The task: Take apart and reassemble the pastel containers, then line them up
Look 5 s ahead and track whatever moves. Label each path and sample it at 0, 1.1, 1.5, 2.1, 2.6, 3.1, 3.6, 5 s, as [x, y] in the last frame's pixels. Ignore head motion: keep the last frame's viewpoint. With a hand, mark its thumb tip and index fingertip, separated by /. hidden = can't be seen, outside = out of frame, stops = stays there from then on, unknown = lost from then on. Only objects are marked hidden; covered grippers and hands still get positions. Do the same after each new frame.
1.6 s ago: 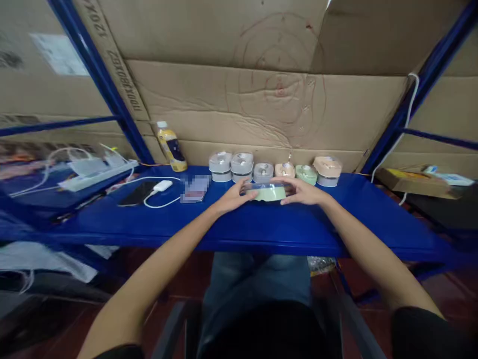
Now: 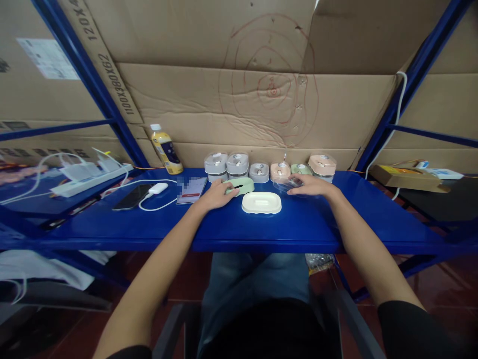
green container: [241, 185] [261, 199] [261, 200] [279, 172] [296, 162] [302, 163] stops
grey container: [259, 173] [259, 173] [259, 173] [259, 173] [259, 173] [259, 173] [265, 196] [250, 182]
clear lid: [288, 183] [263, 195] [262, 196] hidden hidden hidden hidden hidden
clear lid: hidden hidden hidden hidden hidden hidden [263, 190] [284, 185]
left hand: [239, 190]/[234, 193] [264, 214]/[254, 180] [264, 213]/[259, 189] [255, 197]/[248, 177] [255, 202]/[252, 186] [254, 201]/[252, 186] [259, 217]/[254, 177] [247, 193]/[245, 188]
right hand: [287, 193]/[287, 181] [264, 212]/[256, 187] [261, 213]/[255, 188] [280, 185]/[280, 162] [290, 167]/[304, 158] [259, 183]/[261, 164] [256, 201]/[262, 182] [283, 196]/[283, 181]

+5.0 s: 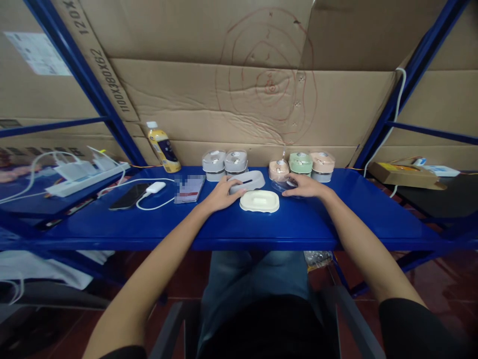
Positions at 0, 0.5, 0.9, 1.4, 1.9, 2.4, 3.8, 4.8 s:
grey container: [248, 181] [261, 199] [259, 198] [265, 192] [256, 173] [260, 169] stops
grey container: [236, 161] [236, 161] [236, 161] [236, 161] [237, 160] [261, 192] [239, 185] [256, 200]
clear lid: [283, 183] [278, 179] [260, 195] hidden hidden hidden hidden hidden
clear lid: hidden hidden hidden hidden hidden [262, 187] [283, 183] [258, 196]
left hand: [246, 191]/[244, 187] [259, 213]/[256, 185] [260, 215]/[253, 180] [242, 188]/[240, 172] [241, 172]/[243, 157] [254, 207]/[263, 188] [239, 193]/[235, 190] [258, 219]/[255, 185]
right hand: [282, 194]/[282, 179] [276, 193]/[274, 171] [258, 211]/[250, 187] [273, 213]/[265, 183] [258, 183]/[257, 170] [271, 196]/[263, 170] [278, 187]/[280, 185] [251, 213]/[249, 188]

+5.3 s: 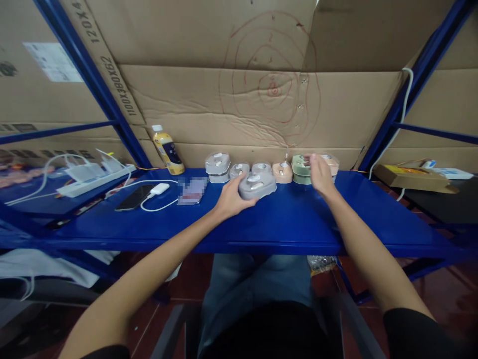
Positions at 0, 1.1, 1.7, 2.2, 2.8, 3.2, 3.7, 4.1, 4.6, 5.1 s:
grey container: [257, 184] [283, 163] stops
grey container: [217, 163] [217, 163] [219, 152] [266, 197] [262, 187] [239, 184] [263, 192] [265, 200] [265, 200] [250, 175]
clear lid: hidden hidden hidden [266, 194] [297, 174] [294, 181] [294, 180] [285, 182] [266, 196] hidden
left hand: [257, 198]/[248, 172] [263, 166]/[253, 147] [227, 161]/[211, 147] [263, 214]/[266, 180] [257, 197]/[259, 192] [235, 193]/[234, 189] [257, 206]/[259, 196] [262, 214]/[262, 186] [263, 218]/[260, 184] [250, 186]/[237, 167]
right hand: [312, 154]/[299, 154] [307, 156]/[300, 167] [300, 160]/[298, 170] [266, 214]/[259, 184] [287, 178]/[290, 171] [287, 185]/[291, 182] [287, 188]/[291, 177] [279, 196]/[277, 173] [266, 214]/[257, 187] [295, 162]/[287, 162]

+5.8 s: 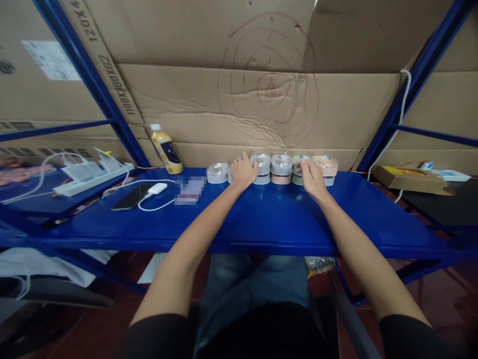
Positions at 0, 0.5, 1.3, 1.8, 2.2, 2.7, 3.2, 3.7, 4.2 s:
grey container: hidden [239, 176] [263, 199] [262, 198] [241, 185] [263, 199] [262, 199] [260, 201] [246, 194]
clear lid: hidden hidden [263, 195] [293, 174] [287, 183] [291, 175] [263, 196] [261, 196] hidden
left hand: [255, 162]/[245, 153] [244, 184]/[240, 172] [262, 218]/[263, 183] [258, 205]/[262, 200] [241, 191]/[240, 194] [260, 210]/[264, 198] [261, 216]/[255, 183] [258, 219]/[260, 188] [248, 209]/[239, 187]
right hand: [301, 159]/[293, 167] [299, 161]/[292, 170] [264, 215]/[259, 184] [286, 178]/[288, 171] [285, 193]/[285, 181] [283, 184]/[287, 170] [263, 214]/[255, 188] [262, 213]/[253, 189] [263, 208]/[261, 177]

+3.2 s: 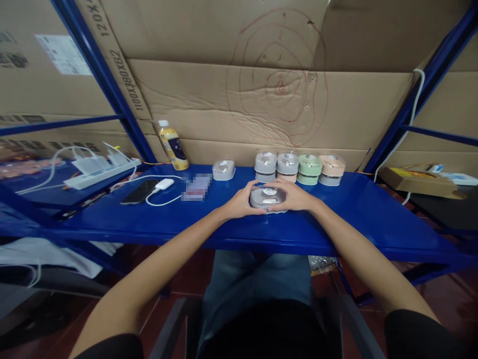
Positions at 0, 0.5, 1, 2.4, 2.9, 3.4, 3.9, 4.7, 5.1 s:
grey container: [268, 197] [266, 199] [252, 192] [244, 171] stops
grey container: [223, 170] [223, 170] [223, 170] [223, 179] [266, 203] [269, 204] [266, 200] [239, 189] [268, 198]
clear lid: hidden hidden hidden hidden [267, 199] [294, 178] [297, 177] [292, 189] [296, 178]
left hand: [267, 214]/[261, 181] [264, 218]/[265, 187] [254, 207]/[244, 185] [234, 191]/[226, 181] [264, 223]/[268, 192] [264, 219]/[268, 198] [260, 211]/[263, 203] [238, 198]/[236, 191] [260, 210]/[264, 199]
right hand: [268, 212]/[261, 187] [267, 212]/[258, 187] [268, 206]/[267, 175] [275, 189]/[273, 185] [267, 222]/[260, 187] [283, 183]/[285, 173] [289, 179]/[290, 174] [288, 200]/[289, 187] [289, 179]/[291, 177]

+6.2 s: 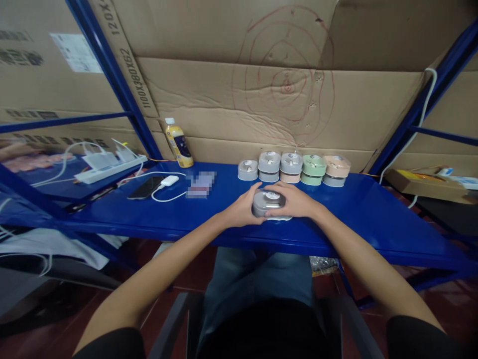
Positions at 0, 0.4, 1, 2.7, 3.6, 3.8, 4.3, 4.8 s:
green container: [314, 164] [314, 164] [314, 164] [299, 163] stops
grey container: [269, 177] [269, 177] [269, 177] [254, 175] stops
grey container: [291, 163] [291, 163] [291, 163] [276, 161] stops
grey container: [270, 162] [270, 162] [270, 162] [255, 160] stops
grey container: [248, 170] [248, 170] [248, 170] [234, 173] stops
grey container: [269, 203] [267, 203] [227, 172] [235, 159] [231, 158] stops
pink container: [338, 165] [338, 165] [338, 165] [321, 164] [302, 171] [297, 173] [282, 199] [281, 202]
pink container: [290, 177] [290, 177] [290, 177] [275, 177] stops
green container: [311, 179] [311, 179] [311, 179] [297, 179] stops
grey container: [334, 181] [334, 181] [334, 181] [319, 180] [318, 175] stops
clear lid: hidden hidden hidden hidden hidden [297, 166] [281, 194] [290, 185]
left hand: [266, 221]/[263, 182] [263, 219]/[264, 187] [231, 180]/[212, 172] [229, 155]/[228, 160] [270, 184]/[266, 185] [272, 192]/[273, 175] [272, 215]/[278, 186] [273, 214]/[280, 184]
right hand: [266, 216]/[261, 190] [265, 210]/[262, 187] [279, 185]/[273, 187] [325, 164]/[326, 161] unknown

